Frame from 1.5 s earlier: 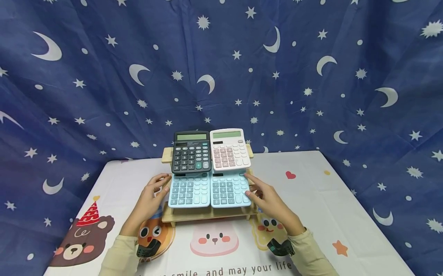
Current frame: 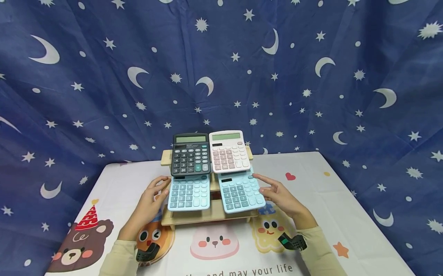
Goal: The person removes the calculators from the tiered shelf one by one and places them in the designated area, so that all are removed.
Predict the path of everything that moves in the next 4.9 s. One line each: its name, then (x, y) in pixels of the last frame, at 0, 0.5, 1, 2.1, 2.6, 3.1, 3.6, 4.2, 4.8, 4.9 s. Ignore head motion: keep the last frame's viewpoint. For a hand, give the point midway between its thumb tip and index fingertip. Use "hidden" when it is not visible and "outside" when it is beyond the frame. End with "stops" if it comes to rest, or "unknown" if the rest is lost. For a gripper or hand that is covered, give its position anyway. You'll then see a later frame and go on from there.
light blue calculator: (239, 189) (251, 188) (262, 185) (280, 174) (275, 175) (270, 179) (267, 183) stops
right hand: (255, 182) (265, 181) (276, 178) (294, 172) (289, 173) (284, 177) (279, 179) (278, 181) stops

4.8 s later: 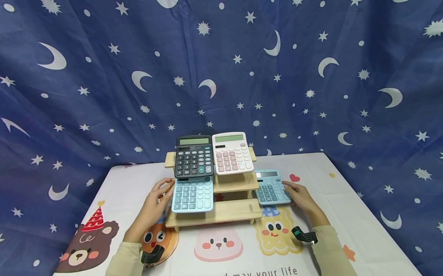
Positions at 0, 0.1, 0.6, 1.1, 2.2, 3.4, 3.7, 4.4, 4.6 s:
right hand: (283, 184) (283, 184) (282, 186) (283, 186) (283, 177) (250, 187) (239, 191) (214, 192) (210, 192)

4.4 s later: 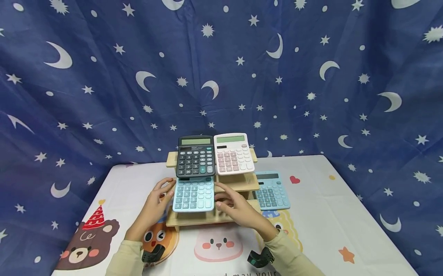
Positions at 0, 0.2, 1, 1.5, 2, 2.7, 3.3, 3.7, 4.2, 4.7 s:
light blue calculator: (194, 192) (194, 192) (193, 192) (198, 194) (202, 197) (211, 202) (224, 210) (237, 209) (254, 201) (268, 193)
right hand: (215, 192) (211, 192) (209, 191) (212, 192) (217, 197) (226, 204) (239, 210) (253, 208) (271, 201) (286, 192)

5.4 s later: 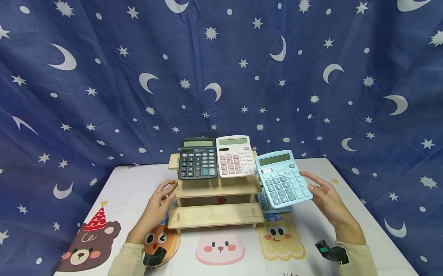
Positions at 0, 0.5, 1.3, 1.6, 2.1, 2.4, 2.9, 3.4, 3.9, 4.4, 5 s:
light blue calculator: (283, 179) (294, 174) (300, 177) (301, 178) (304, 180) (306, 183) (308, 186) (307, 189) stops
right hand: (302, 179) (312, 176) (317, 178) (319, 179) (323, 182) (324, 184) (325, 188) (323, 191) stops

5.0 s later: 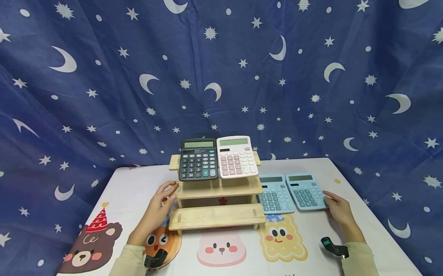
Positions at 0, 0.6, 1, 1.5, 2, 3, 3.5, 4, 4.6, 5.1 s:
right hand: (325, 195) (323, 195) (324, 194) (326, 190) (319, 184) (290, 176) (275, 172) (267, 169) (257, 165) (254, 164)

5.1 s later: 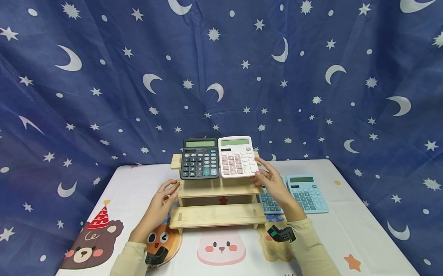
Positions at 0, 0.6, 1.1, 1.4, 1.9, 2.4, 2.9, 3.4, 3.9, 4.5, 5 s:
white and pink calculator: (238, 156) (238, 156) (238, 157) (241, 156) (247, 157) (252, 161) (259, 166) (265, 173) (269, 183) (280, 194) (286, 203)
right hand: (255, 164) (254, 162) (254, 164) (257, 163) (264, 165) (270, 170) (277, 175) (284, 182) (289, 191) (300, 202) (307, 212)

